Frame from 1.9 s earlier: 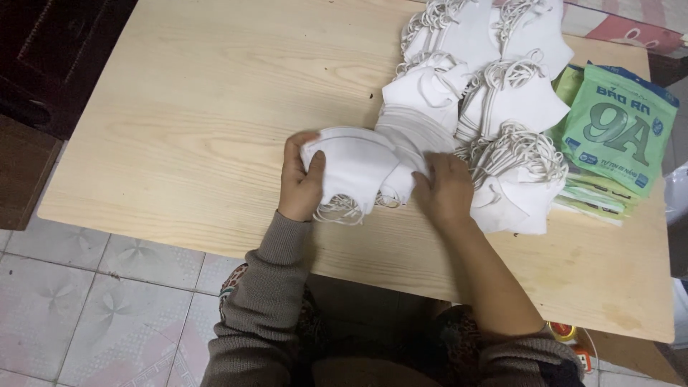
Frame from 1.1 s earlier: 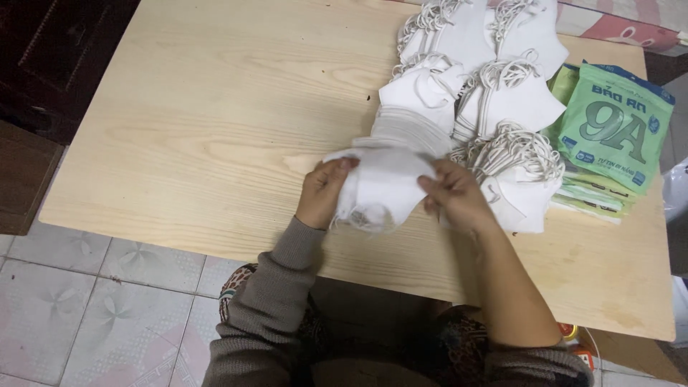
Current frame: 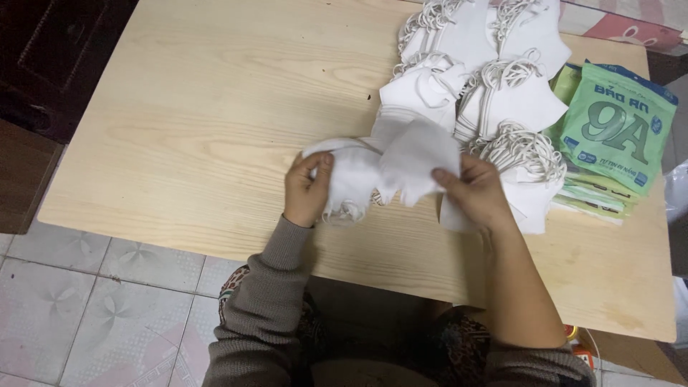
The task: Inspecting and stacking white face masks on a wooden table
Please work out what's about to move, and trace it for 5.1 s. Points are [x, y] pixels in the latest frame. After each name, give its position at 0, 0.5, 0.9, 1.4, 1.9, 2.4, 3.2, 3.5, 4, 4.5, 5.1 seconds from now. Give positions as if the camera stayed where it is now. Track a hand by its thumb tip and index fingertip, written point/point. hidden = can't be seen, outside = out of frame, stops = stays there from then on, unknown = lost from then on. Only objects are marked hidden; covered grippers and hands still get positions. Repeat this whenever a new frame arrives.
stack of white face masks: [344, 175] [373, 195] [334, 164] [330, 162] [382, 196] [365, 198] [390, 192] [390, 189] [385, 192] [386, 191] [392, 194]
white face mask: [419, 158] [379, 196] hidden hidden hidden hidden hidden hidden hidden hidden hidden
white face mask: hidden hidden [398, 162] [405, 153] [384, 199] hidden hidden hidden hidden hidden hidden
white face mask: hidden hidden hidden hidden [418, 150] [408, 177] [392, 195] hidden hidden hidden hidden
white face mask: hidden hidden hidden hidden hidden hidden [416, 145] [470, 134] [404, 182] [396, 188] [396, 193]
left hand: [330, 154]/[338, 151] [352, 166]/[367, 173] [305, 150]/[308, 144] [292, 145]/[299, 138] [364, 176]/[367, 161] [359, 175]/[371, 169] [376, 171]/[380, 167] [377, 166]/[380, 162] [367, 162]/[377, 158] [363, 165]/[373, 166] [365, 163]/[376, 164]
right hand: [431, 176]/[435, 166] [393, 202]/[397, 203] [398, 176]/[412, 154] [418, 162]/[429, 150] [452, 157]/[456, 138] [438, 168]/[431, 167] [441, 152]/[451, 134] [496, 138]/[504, 134] [434, 167]/[443, 157] [426, 175]/[431, 168] [430, 177]/[431, 172]

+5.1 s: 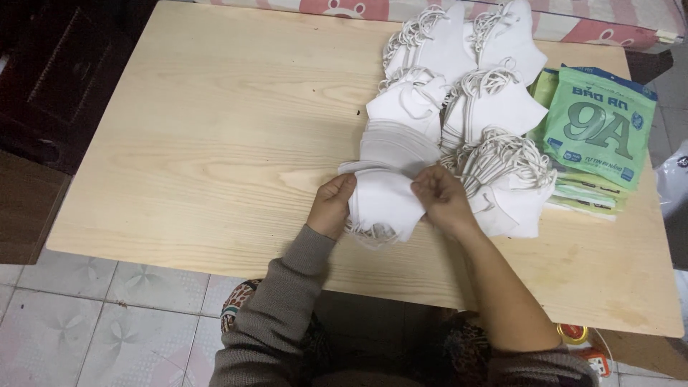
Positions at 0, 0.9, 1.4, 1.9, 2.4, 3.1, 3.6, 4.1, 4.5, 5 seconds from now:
stack of white face masks: [382, 202] [380, 209] [379, 204] [361, 189] [325, 170] [334, 182] [367, 202] [373, 207] stops
white face mask: hidden hidden hidden hidden [384, 191] [420, 156] [378, 197] [377, 204] [376, 205] hidden
left hand: [354, 174]/[364, 174] [356, 169]/[374, 174] [354, 169]/[368, 164] [334, 161]/[340, 145] [290, 156]/[296, 143] [314, 167]/[320, 152] [345, 175]/[354, 168] [346, 175]/[357, 172] [346, 175]/[360, 176] [349, 174]/[363, 177]
right hand: [416, 184]/[418, 179] [404, 186]/[406, 184] [408, 182]/[408, 183] [404, 176]/[406, 169] [397, 189]/[407, 169] [447, 166]/[456, 157] [409, 188]/[408, 178] [407, 194]/[407, 187] [406, 194]/[406, 185] [404, 200]/[404, 194]

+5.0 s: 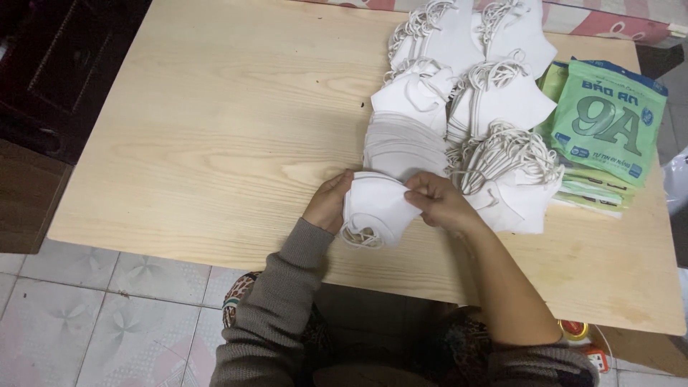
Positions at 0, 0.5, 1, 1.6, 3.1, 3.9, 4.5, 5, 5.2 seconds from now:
stack of white face masks: [377, 206] [365, 196] [326, 168] [376, 201] [368, 196] [325, 170] [372, 203] [375, 218] [375, 221]
white face mask: hidden [401, 176] [403, 173] [381, 203] hidden hidden hidden hidden hidden
white face mask: hidden hidden hidden hidden [398, 163] [418, 158] [379, 199] hidden hidden
left hand: [352, 168]/[366, 171] [356, 173]/[359, 168] [303, 152]/[304, 140] [347, 172]/[358, 170] [353, 181]/[338, 143] [309, 168]/[319, 156] [343, 172]/[354, 172] [365, 182]/[375, 189] [366, 184]/[375, 193]
right hand: [408, 195]/[409, 189] [413, 174]/[422, 163] [423, 170]/[429, 160] [399, 185]/[402, 168] [409, 173]/[424, 165] [453, 157]/[464, 149] [407, 182]/[414, 173] [382, 200]/[382, 183] [385, 199]/[384, 193]

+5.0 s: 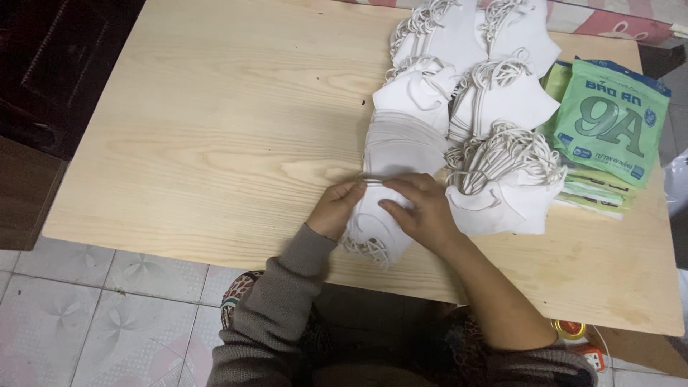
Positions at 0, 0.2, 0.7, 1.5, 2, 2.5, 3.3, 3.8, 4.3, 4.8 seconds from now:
stack of white face masks: [376, 217] [376, 219] [385, 220] [367, 204] [360, 194] [370, 201] [364, 197] [370, 200] stops
white face mask: hidden hidden hidden [400, 165] [432, 144] [376, 200] hidden hidden hidden hidden
white face mask: hidden hidden hidden hidden hidden hidden [414, 146] [382, 191] [378, 198] [376, 200]
left hand: [366, 180]/[376, 187] [367, 183]/[376, 192] [370, 187]/[380, 201] [343, 175]/[352, 165] [346, 186]/[357, 179] [355, 174]/[359, 177] [344, 167]/[352, 175] [340, 160]/[356, 177] [364, 178]/[368, 178] [363, 181]/[367, 178]
right hand: [383, 199]/[384, 182] [386, 198]/[385, 192] [396, 205]/[398, 194] [421, 175]/[428, 147] [467, 151]/[472, 148] [399, 185]/[403, 179] [442, 157]/[457, 147] [402, 185]/[409, 184] [395, 192]/[403, 191] [392, 196]/[400, 195]

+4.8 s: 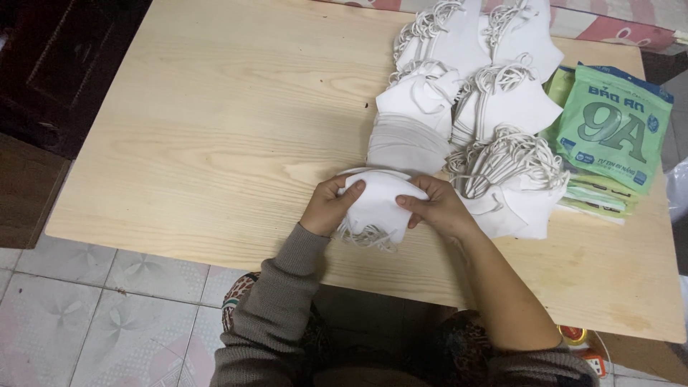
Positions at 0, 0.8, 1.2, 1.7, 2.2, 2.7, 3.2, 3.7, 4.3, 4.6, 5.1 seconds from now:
stack of white face masks: [376, 204] [374, 206] [371, 204] [369, 209] [375, 215] [376, 218] [371, 212] [367, 210] [366, 213] stops
white face mask: hidden [400, 161] [405, 167] [385, 198] [378, 213] hidden hidden hidden hidden hidden hidden
white face mask: hidden hidden hidden hidden [395, 165] [395, 166] [406, 160] [386, 190] [381, 197] [377, 197] [384, 193]
left hand: [365, 183]/[370, 181] [359, 184]/[367, 165] [356, 185]/[368, 176] [355, 182]/[364, 177] [364, 186]/[369, 180] [368, 190]/[374, 185] [359, 184]/[366, 178] [344, 165]/[357, 165] [352, 157]/[370, 184] [345, 164]/[360, 183] [342, 158]/[365, 171]
right hand: [394, 199]/[402, 198] [422, 175]/[431, 150] [437, 164]/[441, 164] [422, 192]/[424, 183] [413, 174]/[423, 160] [414, 176]/[426, 154] [428, 161]/[436, 155] [416, 175]/[420, 165] [413, 176]/[413, 172] [403, 179]/[406, 173] [416, 170]/[417, 169]

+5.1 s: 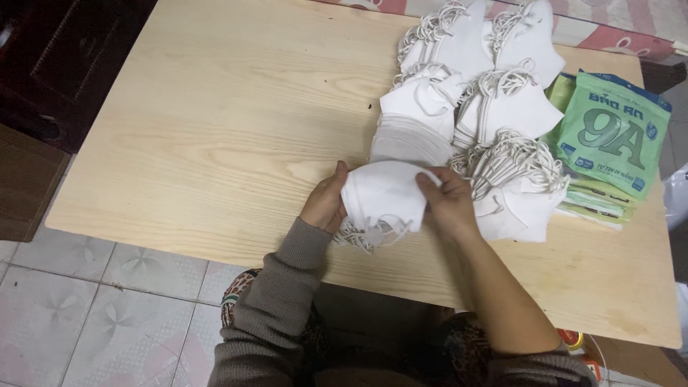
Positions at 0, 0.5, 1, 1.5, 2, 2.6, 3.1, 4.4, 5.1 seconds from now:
white face mask: [387, 193] [376, 206] [368, 180] [344, 164] hidden hidden hidden hidden hidden
white face mask: hidden hidden hidden [409, 164] [381, 202] [354, 174] [353, 182] hidden hidden
white face mask: hidden hidden hidden hidden hidden [406, 163] [408, 179] [357, 177] hidden
white face mask: hidden hidden hidden hidden hidden hidden hidden [415, 154] [386, 194]
left hand: [347, 158]/[369, 171] [377, 185]/[376, 176] [344, 176]/[356, 172] [324, 164]/[324, 150] [372, 181]/[372, 175] [327, 160]/[333, 155] [341, 166]/[349, 161] [321, 156]/[335, 156] [351, 165]/[364, 171]
right hand: [420, 172]/[421, 171] [392, 186]/[394, 167] [415, 174]/[416, 162] [428, 162]/[437, 156] [404, 186]/[409, 177] [410, 175]/[423, 162] [443, 166]/[448, 160] [440, 153]/[447, 147] [415, 182]/[418, 169]

